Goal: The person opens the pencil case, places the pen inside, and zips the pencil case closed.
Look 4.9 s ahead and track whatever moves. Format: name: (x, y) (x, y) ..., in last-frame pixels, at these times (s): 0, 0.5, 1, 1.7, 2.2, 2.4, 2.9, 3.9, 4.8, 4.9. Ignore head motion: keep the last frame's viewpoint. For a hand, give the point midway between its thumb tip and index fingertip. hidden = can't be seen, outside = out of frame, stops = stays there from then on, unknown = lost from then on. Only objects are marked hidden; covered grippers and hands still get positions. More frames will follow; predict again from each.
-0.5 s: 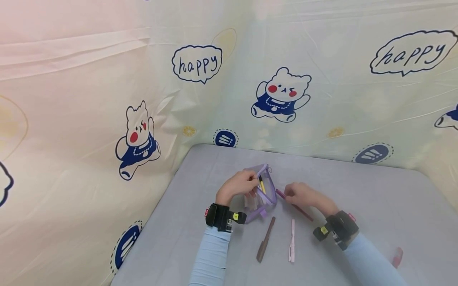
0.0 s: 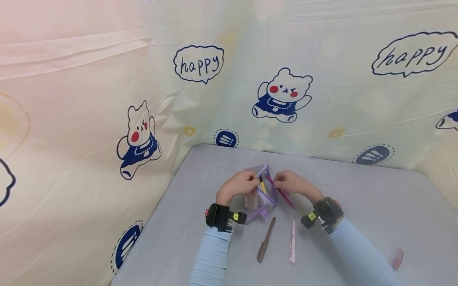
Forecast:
dark red pen: (282, 193) (273, 187) (271, 185) hidden hidden hidden hidden hidden hidden hidden
right hand: (267, 186) (262, 180) (260, 177) (266, 181) (265, 197) (262, 204) (262, 204) (258, 235) (260, 239) (261, 238)

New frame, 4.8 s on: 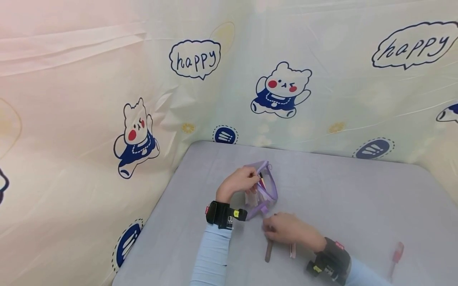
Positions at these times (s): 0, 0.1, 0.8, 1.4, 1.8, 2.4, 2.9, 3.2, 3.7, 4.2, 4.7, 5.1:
brown pen: (270, 242) (271, 242) (285, 234) (292, 216) (286, 195) (280, 182) (274, 182) (268, 182) (267, 184) hidden hidden hidden
pale pink pen: (293, 247) (293, 247) (293, 247) (293, 247) (293, 247) (293, 247) (293, 247) (293, 247) (293, 247) (293, 247) (293, 247) (294, 236)
right hand: (261, 236) (261, 234) (270, 227) (277, 213) (274, 193) (267, 181) (261, 177) (260, 177) (270, 181) (281, 190) (283, 207) (282, 221)

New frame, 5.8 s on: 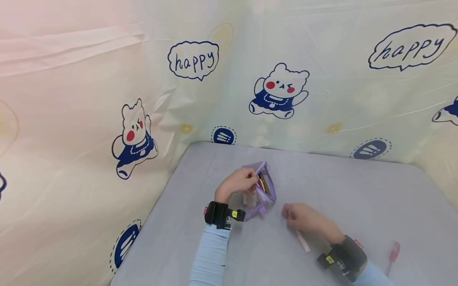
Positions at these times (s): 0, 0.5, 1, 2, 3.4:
pale pink pen: (298, 233) (297, 217) (292, 196) (272, 182) hidden
right hand: (281, 220) (283, 205) (278, 185) (260, 173) (263, 178)

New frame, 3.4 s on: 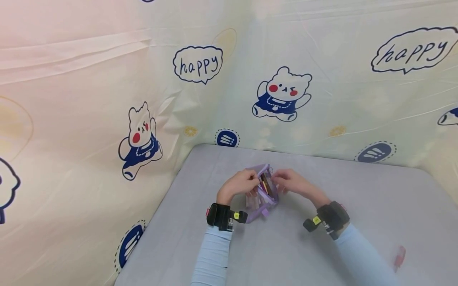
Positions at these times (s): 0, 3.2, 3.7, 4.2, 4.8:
clear pen with red cap: (397, 265) hidden (367, 232) (344, 217) (316, 202)

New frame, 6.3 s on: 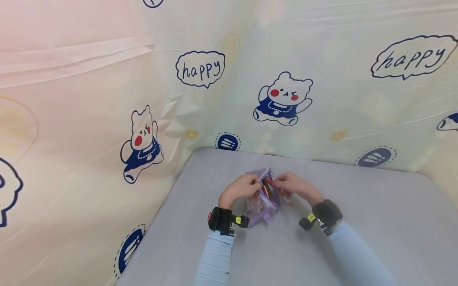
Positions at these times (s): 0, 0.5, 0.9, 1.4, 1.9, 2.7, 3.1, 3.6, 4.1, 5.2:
left hand: (254, 188) (254, 188) (254, 188) (254, 188) (258, 190) (257, 174) (258, 166) (261, 171) stops
right hand: (267, 187) (264, 184) (267, 180) (269, 173) (267, 175) (271, 174) (271, 174) (270, 174) (269, 178) (270, 184)

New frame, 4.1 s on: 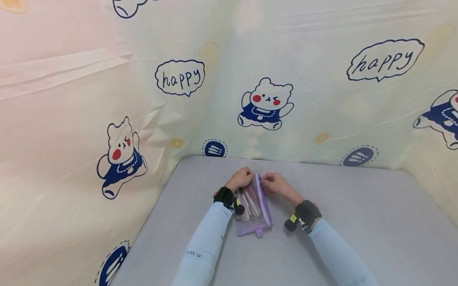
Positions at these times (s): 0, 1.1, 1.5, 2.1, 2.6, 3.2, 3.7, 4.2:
right hand: (255, 182) (257, 189) (258, 195) (261, 205) (264, 218) (268, 232) (268, 242) (269, 244)

